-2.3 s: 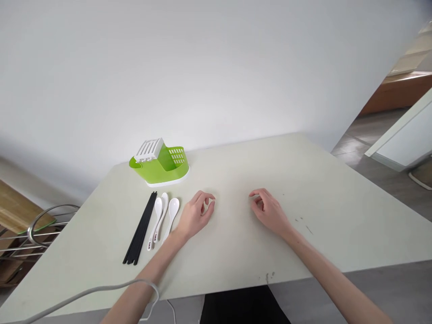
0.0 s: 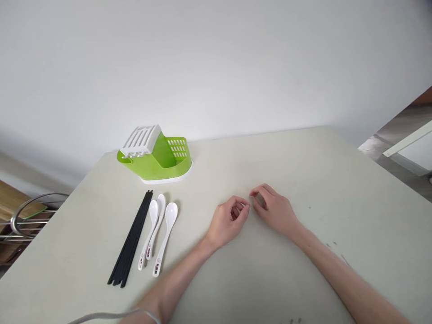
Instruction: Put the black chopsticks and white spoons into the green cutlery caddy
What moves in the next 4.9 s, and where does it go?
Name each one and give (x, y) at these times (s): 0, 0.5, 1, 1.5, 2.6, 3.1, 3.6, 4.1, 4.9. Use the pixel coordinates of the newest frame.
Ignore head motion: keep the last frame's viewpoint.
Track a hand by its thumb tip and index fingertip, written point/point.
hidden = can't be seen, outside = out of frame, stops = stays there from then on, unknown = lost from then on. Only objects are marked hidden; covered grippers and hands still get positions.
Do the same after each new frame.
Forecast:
green cutlery caddy: (156, 157) (156, 157) (156, 157) (156, 157) (156, 157) (156, 157) (156, 157) (162, 156) (217, 150)
left hand: (250, 206)/(250, 208) (251, 206)/(250, 208) (250, 207)/(250, 208) (217, 185)/(216, 185) (229, 200)/(223, 186) (229, 201)/(224, 185) (182, 156)/(160, 133) (167, 154)/(146, 136) (231, 159)/(234, 131)

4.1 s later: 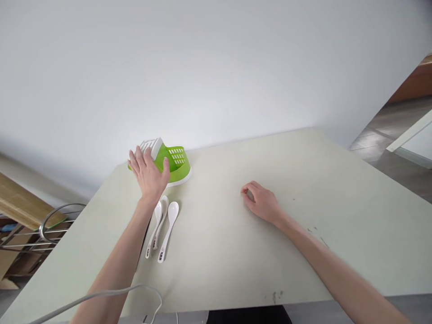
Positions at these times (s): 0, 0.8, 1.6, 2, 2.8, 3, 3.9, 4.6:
green cutlery caddy: (165, 163) (209, 155) (234, 153) stops
bunch of white spoons: (163, 227) (163, 227) (163, 227) (163, 227) (166, 231) (185, 230) (263, 225) (264, 222)
left hand: (168, 161)/(152, 148) (221, 161)/(220, 138) (248, 169)/(258, 141) (188, 187)/(183, 166) (175, 211)/(175, 190) unknown
right hand: (248, 195)/(244, 194) (248, 195)/(244, 195) (249, 194)/(245, 185) (249, 193)/(246, 191) (250, 195)/(245, 191) (250, 195)/(245, 191) (266, 183)/(264, 179) (265, 183)/(264, 181)

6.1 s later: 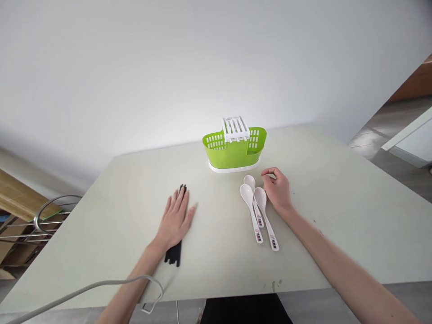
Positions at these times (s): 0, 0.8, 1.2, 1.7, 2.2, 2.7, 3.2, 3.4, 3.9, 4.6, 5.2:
pair of black chopsticks: (172, 243) (215, 226) stops
pair of black chopsticks: (175, 247) (217, 226) stops
pair of black chopsticks: (179, 247) (221, 228) stops
left hand: (193, 210)/(190, 191) (213, 188)/(212, 178) (205, 181)/(210, 179) (203, 186)/(205, 191) (204, 187)/(207, 191) (204, 187)/(209, 191) (204, 187)/(210, 191) (205, 187)/(209, 191) (207, 188)/(211, 186) (214, 193)/(213, 184) (212, 193)/(208, 191)

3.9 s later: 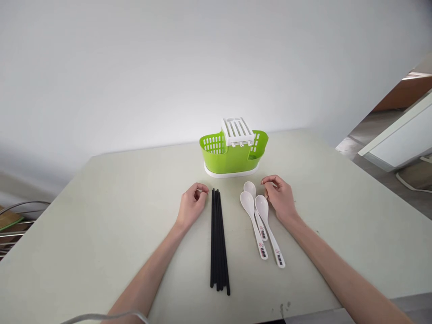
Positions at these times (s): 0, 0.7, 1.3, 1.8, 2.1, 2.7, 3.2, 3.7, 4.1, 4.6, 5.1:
pair of black chopsticks: (213, 239) (212, 240) (211, 239) (205, 238) (192, 236) (190, 236) (191, 237) (190, 237) (196, 212) (190, 202) (228, 186)
left hand: (204, 195)/(208, 193) (212, 201)/(210, 191) (210, 201)/(204, 199) (204, 200)/(202, 200) (201, 201)/(201, 200) (207, 200)/(196, 209) (203, 202)/(197, 208) (201, 210)/(196, 208) (187, 217)/(189, 227) (184, 206)/(187, 216) (217, 164)/(214, 168)
right hand: (265, 186)/(263, 184) (264, 186)/(262, 184) (263, 186)/(261, 185) (262, 185)/(261, 185) (262, 186)/(261, 185) (262, 186)/(260, 185) (261, 186)/(260, 185) (262, 186)/(260, 185) (261, 185)/(259, 185) (260, 184)/(259, 183) (259, 181)/(254, 184)

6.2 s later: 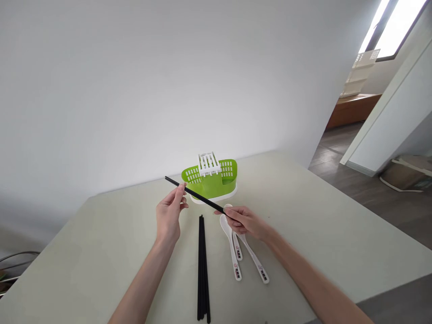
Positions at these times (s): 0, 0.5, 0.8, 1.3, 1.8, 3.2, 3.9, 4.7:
pair of black chopsticks: (198, 196) (150, 170) (158, 159) (182, 168) (184, 169) stops
pair of black chopsticks: (200, 267) (200, 267) (200, 267) (200, 267) (200, 267) (200, 267) (200, 268) (180, 255)
left hand: (185, 186)/(187, 187) (135, 160)/(139, 165) (146, 151)/(149, 155) (178, 161)/(178, 165) (182, 162)/(181, 167) (201, 237)/(200, 226) (200, 240)/(202, 228) (187, 232)/(186, 223)
right hand: (226, 210)/(215, 216) (247, 193)/(235, 191) (255, 189)/(246, 186) (252, 190)/(246, 188) (250, 191)/(247, 189) (249, 195)/(252, 194) stops

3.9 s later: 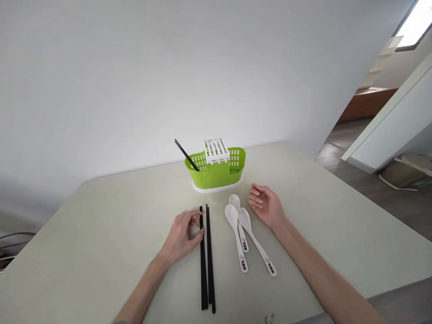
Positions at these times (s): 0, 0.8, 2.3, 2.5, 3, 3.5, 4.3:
pair of black chopsticks: (203, 257) (182, 244) (163, 211) (157, 200) (119, 217) (135, 218) (193, 223)
left hand: (202, 229)/(204, 217) (188, 221)/(187, 211) (167, 209)/(167, 211) (156, 202)/(159, 206) (127, 203)/(133, 224) (132, 202)/(146, 218) (184, 212)/(195, 222)
right hand: (255, 187)/(258, 186) (254, 187)/(258, 187) (255, 188)/(258, 186) (255, 188)/(258, 186) (255, 188)/(258, 187) (255, 187)/(259, 187) (242, 197)/(241, 200)

